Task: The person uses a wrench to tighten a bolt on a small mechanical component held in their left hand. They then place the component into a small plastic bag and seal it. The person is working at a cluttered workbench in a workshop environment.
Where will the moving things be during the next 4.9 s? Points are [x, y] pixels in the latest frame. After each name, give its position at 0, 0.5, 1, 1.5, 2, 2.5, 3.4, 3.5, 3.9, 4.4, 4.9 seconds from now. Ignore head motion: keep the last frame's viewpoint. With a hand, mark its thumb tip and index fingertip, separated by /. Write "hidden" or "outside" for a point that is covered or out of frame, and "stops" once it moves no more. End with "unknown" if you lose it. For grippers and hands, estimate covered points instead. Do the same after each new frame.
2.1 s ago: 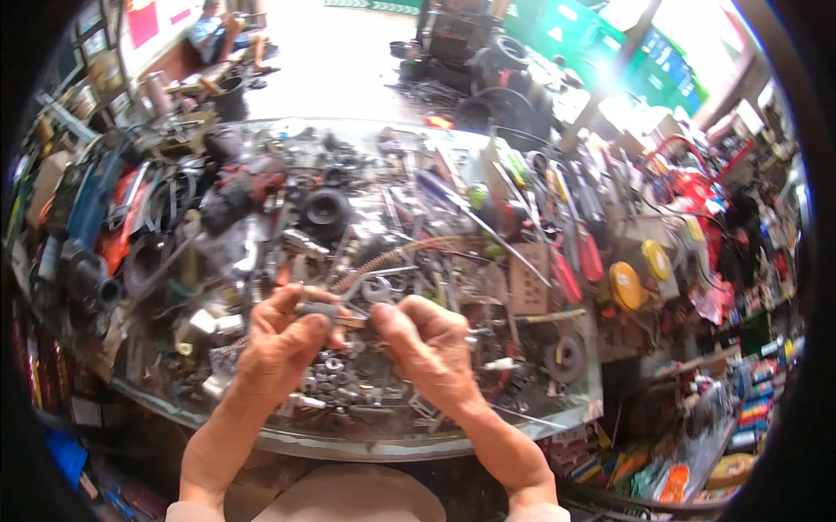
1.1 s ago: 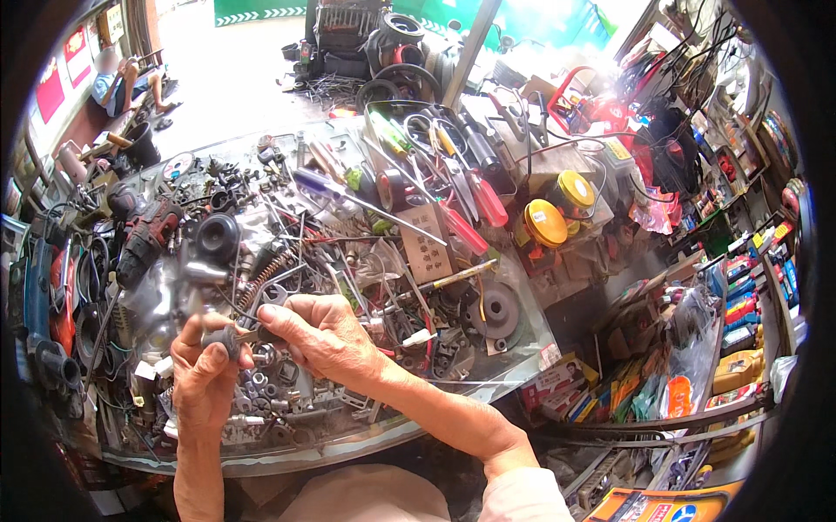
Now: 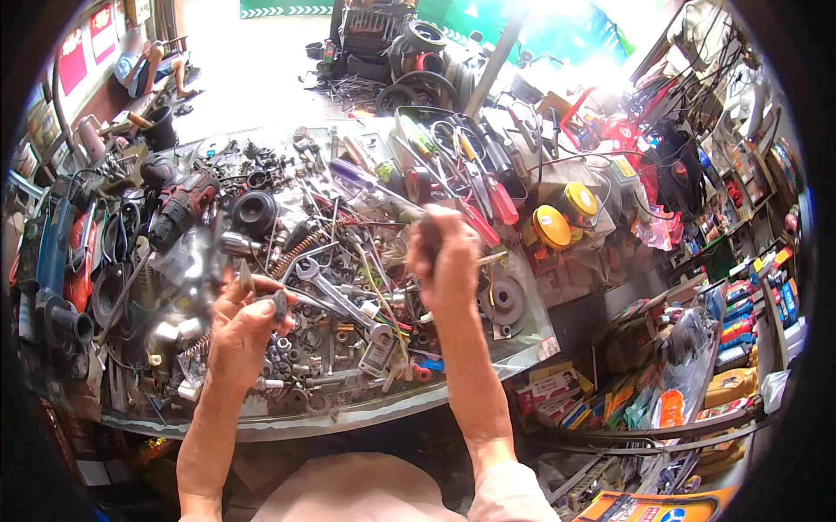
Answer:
small grey metal cylinder component: [276, 307] [289, 330] [287, 315] [292, 312] [301, 308] [308, 318] [269, 250] [266, 249] [260, 257] [266, 282] [272, 283]
small black-headed key tool: [430, 235] [505, 307] [491, 295] [520, 265] [519, 271] [522, 290] hidden hidden hidden hidden hidden
thin yellowish metal rod tool: [482, 262] [482, 262] [482, 262] [474, 245] [470, 252] [466, 273] [291, 305] [287, 307] hidden hidden hidden
left hand: [266, 303]/[275, 286] [310, 331]/[303, 312] [307, 325]/[293, 306] [309, 324]/[294, 306] [315, 323]/[301, 304] [322, 329]/[307, 306] [262, 263]/[284, 274] [261, 264]/[283, 276] [257, 269]/[278, 282] [283, 289]/[288, 274] [288, 292]/[293, 274]
right hand: [435, 210]/[426, 230] [485, 284]/[485, 302] [480, 285]/[486, 285] [493, 250]/[495, 252] [497, 253]/[501, 254] [496, 272]/[504, 269] [326, 283]/[316, 271] [323, 284]/[313, 272] [319, 307]/[297, 285] [295, 303]/[290, 275] [326, 293]/[329, 259]

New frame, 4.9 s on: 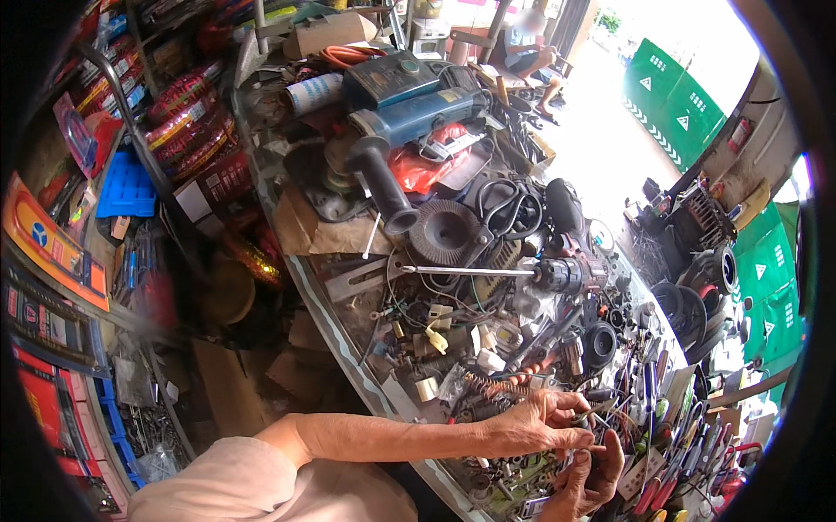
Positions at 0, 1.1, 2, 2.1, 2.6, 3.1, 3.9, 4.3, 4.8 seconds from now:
small grey metal cylinder component: [579, 418] [579, 409] [571, 421] [571, 420] [570, 422] [570, 430] [573, 439] [578, 432] [590, 413]
small black-headed key tool: hidden [591, 449] [577, 455] [580, 453] [582, 452] [585, 457] [581, 460] [586, 452] [610, 446]
left hand: [586, 441]/[592, 428] [583, 422]/[592, 412] [570, 434]/[580, 414] [571, 435]/[580, 415] [569, 434]/[579, 415] [563, 449]/[577, 427] [573, 459]/[583, 439] [575, 448]/[575, 430] [597, 428]/[590, 409]
right hand: [582, 453]/[605, 436] [596, 453]/[579, 460] [592, 454]/[569, 464] [592, 454]/[569, 462] [598, 449]/[577, 461] [603, 455]/[572, 471] [601, 445]/[586, 440] [604, 438]/[589, 449] [611, 434]/[619, 425]

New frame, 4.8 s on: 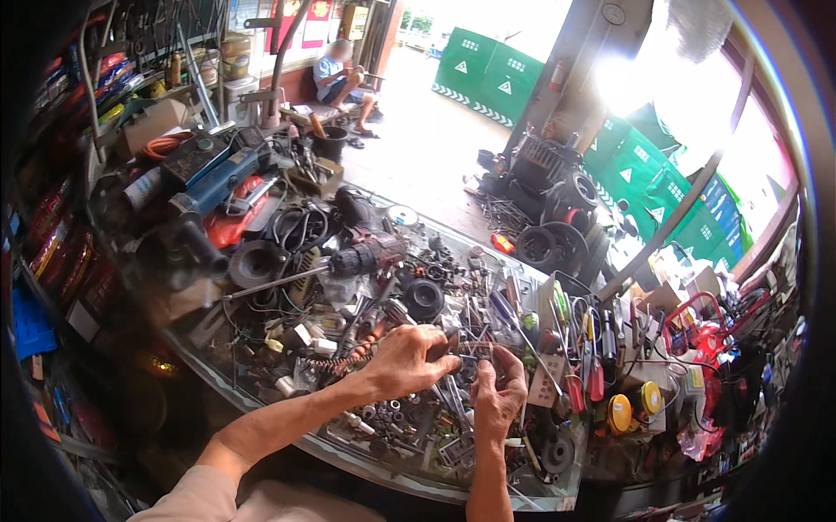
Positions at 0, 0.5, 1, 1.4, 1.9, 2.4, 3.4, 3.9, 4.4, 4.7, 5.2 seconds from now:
black rectangular box: [260, 213] [260, 213] [260, 213] [260, 213] [260, 213] [260, 213] [260, 213] [260, 213] [283, 214] [295, 214] [245, 179]
left hand: [456, 362]/[443, 350] [473, 352]/[457, 342] [310, 244]/[290, 229] [281, 245]/[272, 217] [260, 216]/[253, 202] [489, 269]/[487, 233] [513, 300]/[506, 284] [368, 262]/[356, 239] [304, 248]/[311, 205] [292, 249]/[305, 204] [216, 158]/[282, 166]
right hand: [485, 363]/[493, 353] [483, 364]/[484, 362] [464, 374]/[471, 379] [448, 373]/[455, 377] [439, 373]/[447, 380] [433, 378]/[440, 380] [442, 378]/[450, 385] [440, 377]/[449, 378] [432, 384]/[442, 380] [439, 379]/[450, 376] [443, 372]/[453, 371]

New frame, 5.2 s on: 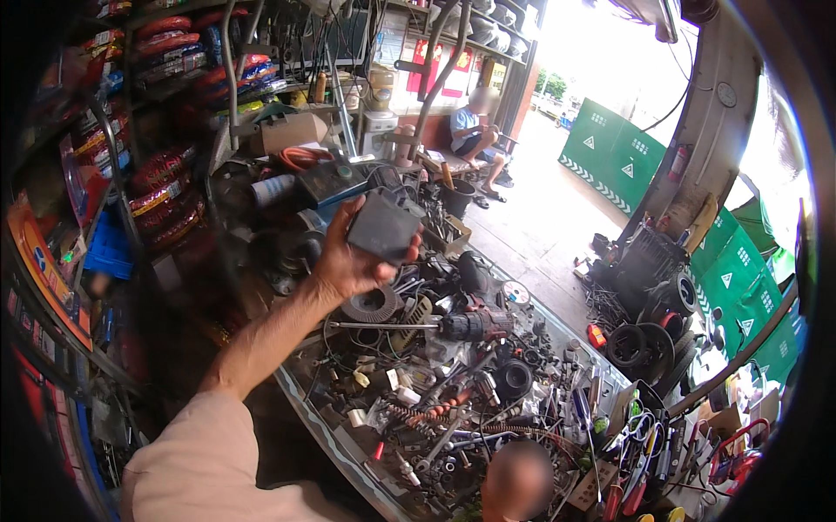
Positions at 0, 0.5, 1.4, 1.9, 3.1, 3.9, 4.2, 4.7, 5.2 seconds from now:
black rectangular box: [384, 228] [504, 437] [497, 453] [491, 454] [494, 453] stops
red and black cordless drill: [478, 324] [478, 324] [478, 322] [476, 320] [369, 270] stops
small clear plastic bag of dark parts: [445, 351] [445, 351] [445, 351] [445, 351] [445, 351] [445, 351] [445, 351] [457, 342] [468, 333]
left hand: [356, 195]/[417, 222] [514, 469]/[536, 398] [469, 341]/[484, 310] [477, 343]/[486, 309] [361, 285]/[397, 259] [372, 290]/[390, 262] [445, 348]/[442, 317] [479, 388]/[494, 385] [470, 329]/[459, 339]
right hand: [503, 449]/[512, 451] [489, 461]/[512, 452] [490, 457]/[508, 451] [482, 453]/[501, 447] [479, 455]/[498, 449] stops

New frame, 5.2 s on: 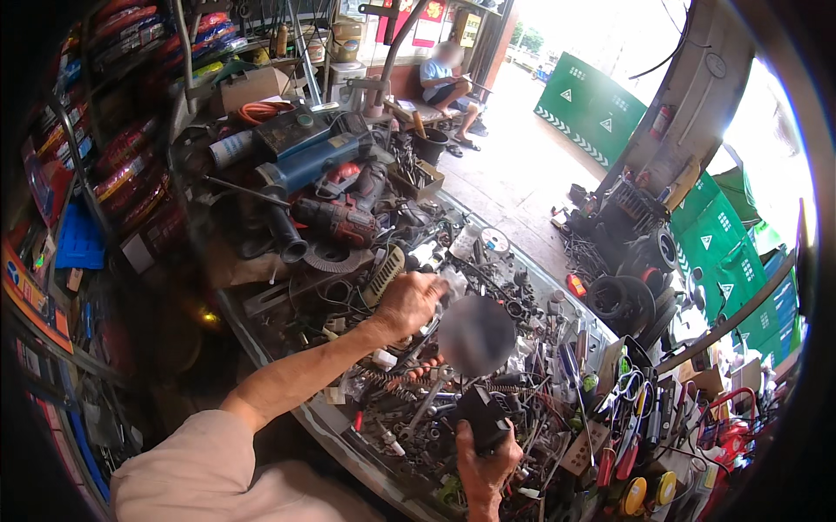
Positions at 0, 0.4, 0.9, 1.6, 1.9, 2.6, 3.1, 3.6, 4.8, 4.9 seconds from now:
small clear plastic bag of dark parts: [448, 286] [462, 273] [476, 319] [503, 420] [509, 423] [514, 412] [512, 404] stops
left hand: [449, 282]/[438, 292] [429, 251]/[455, 264] [458, 311]/[466, 302] [487, 390]/[506, 398] [495, 396]/[512, 398] [475, 398]/[485, 380] [471, 382]/[487, 362] [494, 377]/[495, 362] [494, 394]/[505, 371] [492, 392]/[502, 371]
right hand: [462, 425]/[484, 417] [462, 425]/[482, 416] [460, 426]/[485, 414] [541, 433]/[545, 413] [526, 429]/[525, 422] [537, 430]/[537, 419] [532, 427]/[532, 414] [508, 432]/[515, 409] [519, 431]/[525, 411] [519, 431]/[524, 412]

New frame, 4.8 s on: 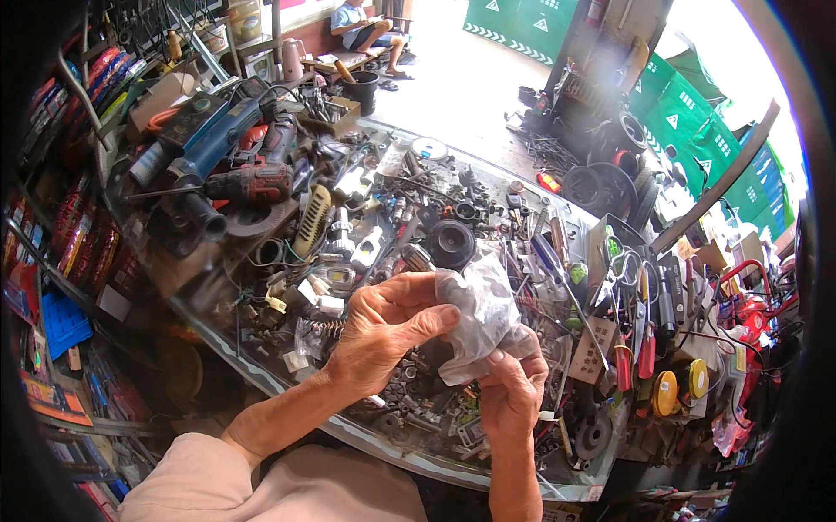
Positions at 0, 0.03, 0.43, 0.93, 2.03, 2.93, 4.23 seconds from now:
small clear plastic bag of dark parts: [477, 317] [476, 317] [471, 330] [466, 355] [470, 365] [496, 329] [495, 315]
left hand: [448, 313]/[456, 282] [445, 310]/[453, 283] [420, 296]/[434, 290] [444, 342]/[455, 314] [456, 360]/[466, 343] [480, 320]/[495, 305] [477, 305]/[497, 292]
right hand: [499, 350]/[503, 324] [498, 351]/[502, 325] [499, 351]/[500, 330] [500, 355]/[495, 338] [505, 349]/[495, 336] [526, 343]/[538, 317] [529, 338]/[531, 322]

